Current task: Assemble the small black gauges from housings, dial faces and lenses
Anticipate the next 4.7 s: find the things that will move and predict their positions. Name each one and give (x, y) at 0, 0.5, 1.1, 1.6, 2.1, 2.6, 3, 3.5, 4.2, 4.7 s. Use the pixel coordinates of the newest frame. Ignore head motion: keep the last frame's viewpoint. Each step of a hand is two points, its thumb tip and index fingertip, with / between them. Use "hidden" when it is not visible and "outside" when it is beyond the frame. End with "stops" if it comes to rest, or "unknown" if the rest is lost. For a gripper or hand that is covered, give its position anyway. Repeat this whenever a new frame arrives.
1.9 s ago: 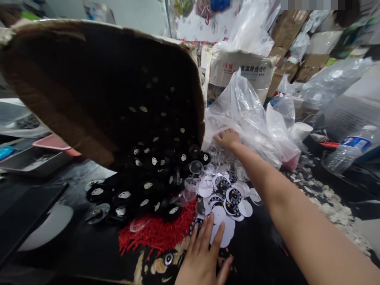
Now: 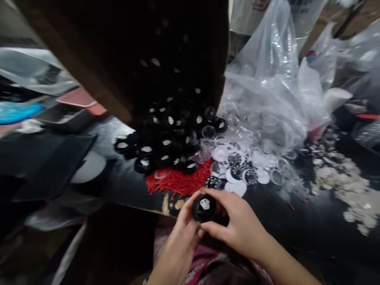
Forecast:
black round gauge housing: (204, 208) (205, 199) (215, 203) (217, 197) (214, 209) (176, 188) (180, 191) (176, 196) (171, 202) (167, 210)
black printed dial face with white back: hidden (253, 177) (248, 172) (220, 198) (216, 209) (178, 188) (182, 191) (178, 196) (172, 202) (168, 209)
left hand: (194, 213)/(197, 195) (204, 197)/(206, 187) (204, 194)/(216, 190) (213, 201)/(214, 188) (217, 212)/(216, 198) (178, 189)/(179, 180) (180, 192)/(179, 181) (176, 197)/(175, 187) (170, 202)/(170, 195) (166, 209)/(168, 200)
right hand: (202, 225)/(202, 191) (249, 179)/(251, 166) (255, 173)/(247, 170) (226, 192)/(224, 194) (222, 205)/(219, 198) (200, 185)/(204, 183) (203, 187)/(206, 189) (206, 192)/(208, 193) (253, 200)/(252, 201) (192, 202)/(196, 199)

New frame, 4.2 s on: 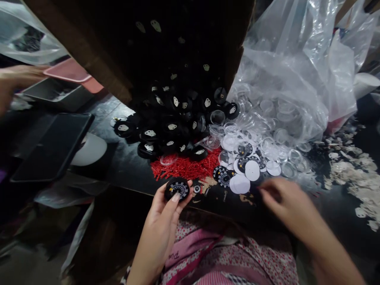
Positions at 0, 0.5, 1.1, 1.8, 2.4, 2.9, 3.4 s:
black round gauge housing: (177, 190) (173, 197) (187, 191) (211, 186) (214, 196) (215, 191) (229, 194)
black printed dial face with white back: (178, 190) (174, 197) (188, 191) (213, 187) hidden hidden (229, 194)
small red gauge needle: hidden hidden (205, 191) (216, 192) hidden hidden (230, 194)
left hand: (177, 190)/(176, 183) (172, 197)/(174, 187) (188, 193)/(188, 180) (214, 192)/(211, 182) (215, 201)/(216, 189) (212, 193)/(211, 184) (221, 191)/(227, 182)
right hand: (263, 191)/(261, 192) (199, 190)/(202, 188) (206, 192)/(209, 188) (220, 192)/(219, 198) (223, 201)/(229, 213) (225, 195)/(223, 197) (266, 150)/(268, 134)

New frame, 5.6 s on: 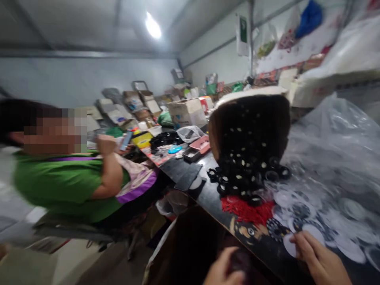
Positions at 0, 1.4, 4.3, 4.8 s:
black round gauge housing: hidden (275, 247) hidden (248, 223)
black printed dial face with white back: hidden (318, 236) hidden (249, 223)
left hand: (240, 268)/(237, 252) (267, 233)/(271, 232) unknown
right hand: (297, 239)/(293, 252) (322, 240)/(320, 234) outside unknown

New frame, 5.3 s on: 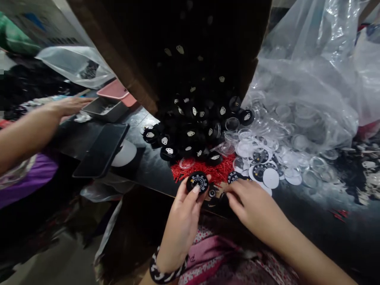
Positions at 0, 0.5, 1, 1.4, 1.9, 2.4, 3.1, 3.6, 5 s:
black round gauge housing: (197, 184) (196, 192) (222, 186) (236, 188) (238, 200) (239, 193) (242, 189) (245, 190) (180, 234)
black printed dial face with white back: (198, 184) (196, 192) (223, 186) (238, 189) hidden hidden (243, 190) (247, 190) hidden
small red gauge needle: hidden (215, 188) (233, 192) (241, 194) hidden hidden (243, 190) (247, 190) hidden
clear round plastic lens: hidden hidden hidden hidden hidden hidden (290, 160) (256, 193) (181, 232)
left hand: (199, 184)/(197, 175) (199, 192)/(200, 183) (226, 188)/(221, 176) (239, 194)/(235, 184) (240, 205)/(238, 192) (235, 199)/(232, 187) (234, 187)/(243, 184) (235, 187)/(245, 183) (183, 236)/(184, 221)
right hand: (231, 194)/(226, 196) (219, 186)/(220, 188) (239, 192)/(238, 196) (246, 195)/(246, 201) (249, 204)/(253, 217) (248, 196)/(245, 201) (286, 163)/(283, 157) (271, 188)/(259, 174) (214, 228)/(218, 217)

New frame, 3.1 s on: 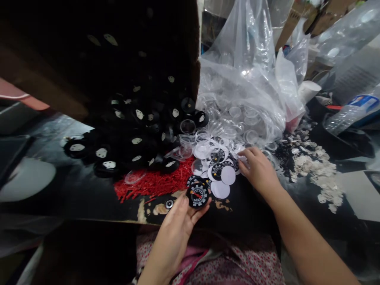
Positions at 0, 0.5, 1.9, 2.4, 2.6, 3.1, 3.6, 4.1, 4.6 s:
black round gauge housing: (198, 195) (200, 194) (129, 267) hidden hidden hidden hidden hidden hidden
black round gauge housing: hidden hidden hidden (96, 171) (142, 195) (186, 213) (186, 195) (194, 197) (197, 207)
black printed dial face with white back: hidden hidden hidden (225, 177) (225, 177) (228, 176) (205, 199) (198, 201) (197, 208)
clear round plastic lens: (242, 157) (208, 196) (130, 264) hidden hidden hidden hidden hidden hidden
left hand: (188, 194)/(199, 189) (188, 194)/(200, 187) (133, 269)/(137, 248) (109, 170)/(89, 152) (146, 208)/(123, 185) (185, 210)/(186, 200) (171, 193)/(185, 180) (188, 200)/(191, 186) (200, 212)/(200, 195)
right hand: (239, 160)/(237, 154) (222, 188)/(211, 176) (164, 249)/(170, 234) (183, 227)/(181, 236) (177, 220)/(175, 213) (227, 181)/(227, 168) (213, 202)/(209, 202) (208, 192)/(206, 193) (205, 203)/(207, 198)

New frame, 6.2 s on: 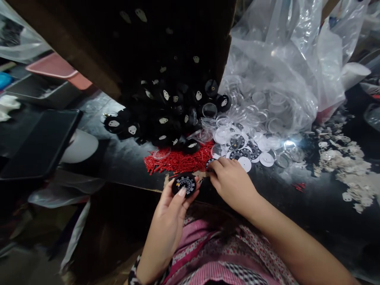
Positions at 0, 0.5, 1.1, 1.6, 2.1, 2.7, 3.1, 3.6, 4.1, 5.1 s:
black round gauge housing: (184, 186) (192, 179) (207, 178) (208, 187) (213, 179) (215, 179) (217, 182) (226, 191) (234, 197) (204, 213)
black printed dial face with white back: (185, 186) (192, 179) (209, 177) hidden hidden (218, 178) (219, 181) (229, 193) hidden hidden
small red gauge needle: hidden (209, 174) (212, 183) hidden hidden (217, 179) hidden hidden hidden hidden
clear round plastic lens: hidden hidden hidden hidden hidden (238, 130) (222, 183) (227, 192) (236, 198) hidden
left hand: (184, 185)/(184, 175) (188, 180)/(190, 170) (210, 183)/(209, 172) (211, 193)/(209, 178) (212, 183)/(212, 171) (208, 178)/(210, 168) (220, 182)/(219, 167) (229, 191)/(227, 172) (243, 205)/(238, 184) (205, 235)/(207, 224)
right hand: (212, 172)/(210, 171) (212, 175)/(213, 179) (218, 182)/(216, 188) (219, 189)/(222, 201) (221, 180)/(219, 185) (242, 134)/(234, 128) (226, 177)/(214, 170) (231, 165)/(231, 180) (242, 166)/(235, 185) (218, 212)/(216, 221)

